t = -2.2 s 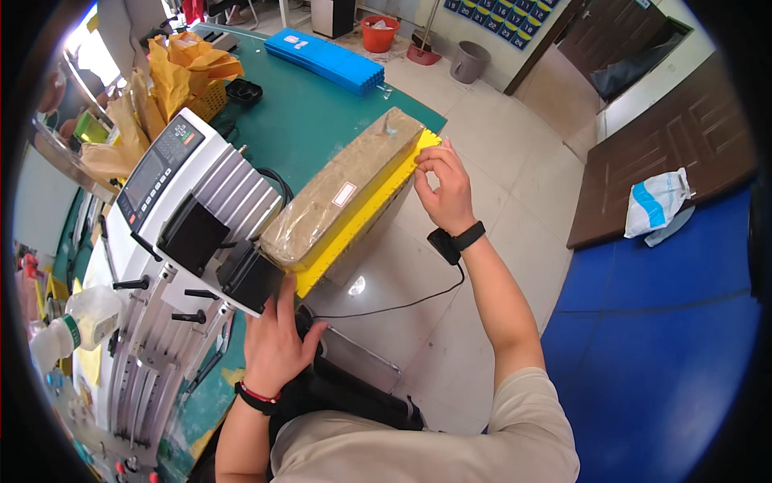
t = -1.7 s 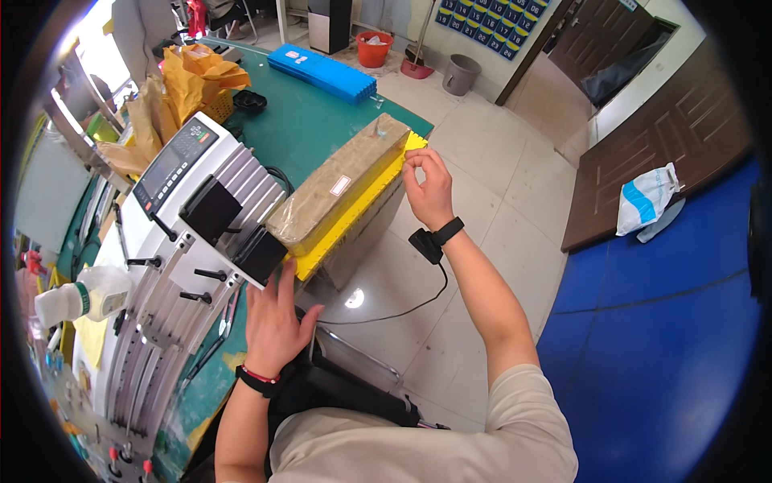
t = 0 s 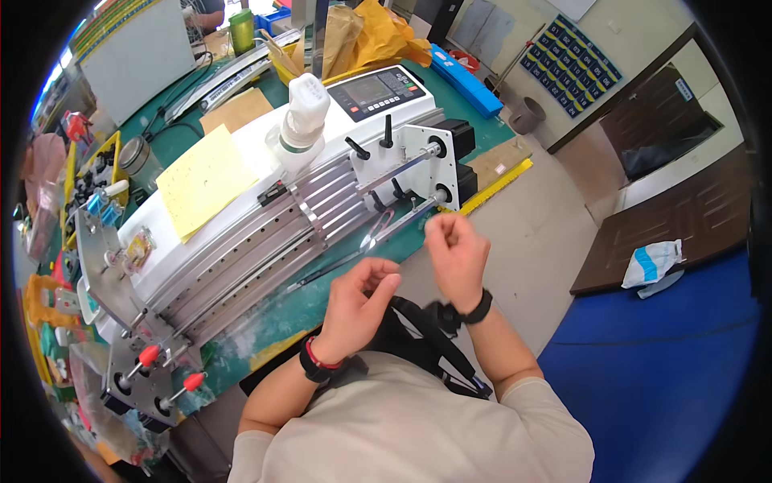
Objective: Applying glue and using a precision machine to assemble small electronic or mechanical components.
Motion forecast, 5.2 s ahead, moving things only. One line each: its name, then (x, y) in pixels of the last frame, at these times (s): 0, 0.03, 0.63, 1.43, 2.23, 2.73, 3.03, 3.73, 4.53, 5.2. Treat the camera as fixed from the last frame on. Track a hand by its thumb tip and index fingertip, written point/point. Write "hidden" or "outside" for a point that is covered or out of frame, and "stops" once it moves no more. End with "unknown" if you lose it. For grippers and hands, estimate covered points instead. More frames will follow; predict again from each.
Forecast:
thin clear line: (410, 244) (412, 239) (429, 253) (328, 330) (271, 351) (208, 362) (209, 372) (223, 358) (228, 349) (296, 263)
left hand: (393, 279)/(392, 274) (394, 280)/(392, 274) (412, 261)/(411, 239) (267, 432)/(261, 421) (212, 376)/(204, 373) (216, 373)/(201, 372) (209, 384)/(193, 380) (200, 360)/(195, 358) (191, 383)/(194, 388) (332, 344)/(328, 343)
right hand: (425, 226)/(426, 228) (428, 214)/(429, 216) (436, 252)/(435, 258) (392, 245)/(391, 250) (349, 316)/(348, 320) (215, 360)/(208, 351) (219, 365)/(222, 372) (252, 364)/(271, 360) (248, 324)/(256, 344) (403, 147)/(424, 159)

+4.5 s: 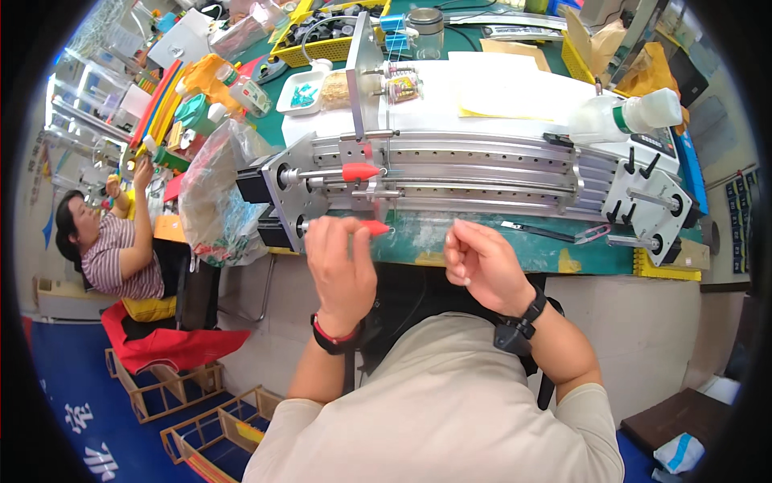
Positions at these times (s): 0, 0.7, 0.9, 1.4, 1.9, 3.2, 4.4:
thin clear line: (422, 227) (517, 208) (524, 212) (511, 220) (496, 210) hidden hidden
left hand: (357, 227)/(355, 232) (472, 295)/(469, 292) (473, 278)/(471, 275) (474, 285)/(470, 283) (471, 307)/(472, 303) (604, 338)/(616, 336) (605, 284)/(628, 262)
right hand: (461, 221)/(453, 242) (653, 186)/(658, 207) (656, 193)/(656, 203) (649, 203)/(646, 207) (625, 200)/(620, 203) (617, 355)/(622, 357) (679, 283)/(682, 286)

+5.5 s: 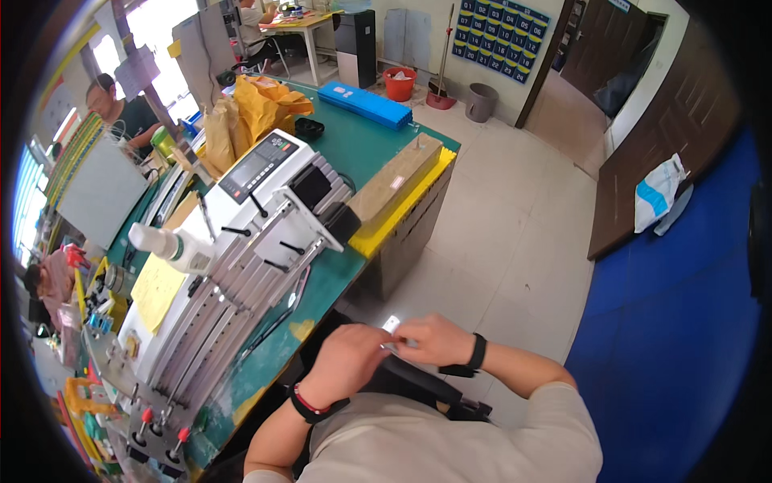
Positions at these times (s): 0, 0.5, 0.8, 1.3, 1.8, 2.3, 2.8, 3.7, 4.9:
thin clear line: (392, 343) (291, 377) (298, 325) (288, 261) (215, 378) (201, 373) (153, 400) (160, 394) hidden
left hand: (385, 354)/(390, 341) (287, 378)/(282, 379) (292, 348)/(290, 347) (288, 305)/(285, 275) (179, 466)/(200, 473) (173, 423)/(168, 417) (162, 409)/(142, 402) (171, 401)/(153, 398) (296, 405)/(289, 387)
right hand: (399, 347)/(399, 343) (300, 382)/(301, 377) (295, 289)/(301, 291) (294, 246)/(302, 255) (277, 257)/(278, 267) (250, 302)/(257, 310) (153, 389)/(141, 378) (161, 395)/(163, 388) (290, 407)/(269, 393)

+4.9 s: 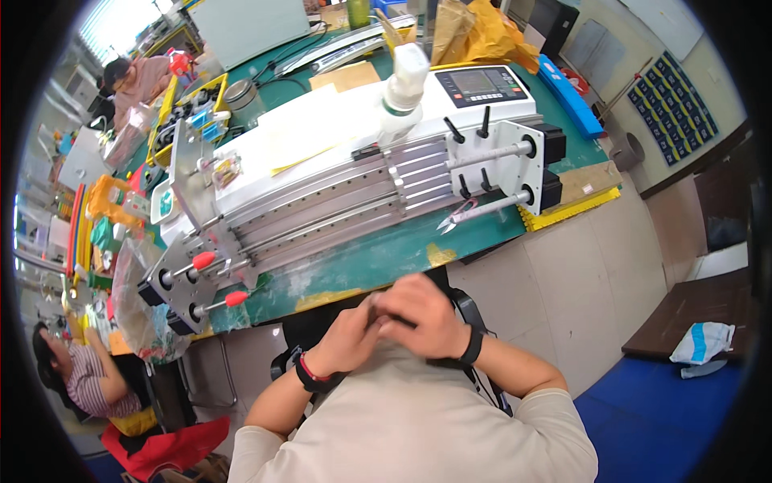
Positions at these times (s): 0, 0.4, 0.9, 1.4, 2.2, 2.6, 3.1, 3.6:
white glue squeeze bottle: (408, 75) (408, 75) (408, 75) (408, 75) (408, 75) (408, 75) (408, 75) (354, 183)
pink thread snips: (456, 217) (460, 246) (486, 276) (492, 280) (490, 280) (481, 260) (434, 227) (434, 227)
left hand: (386, 324)/(389, 303) (405, 305)/(414, 304) (465, 285)/(471, 281) (488, 288)/(473, 294) (476, 292)/(460, 298) (443, 282)/(445, 284) (335, 294)/(363, 283) (213, 261)/(194, 249)
right hand: (385, 325)/(377, 302) (472, 262)/(466, 241) (486, 285)/(481, 296) (487, 291)/(483, 303) (491, 285)/(487, 299) (493, 256)/(493, 254) (437, 168)/(481, 112) (349, 183)/(355, 141)

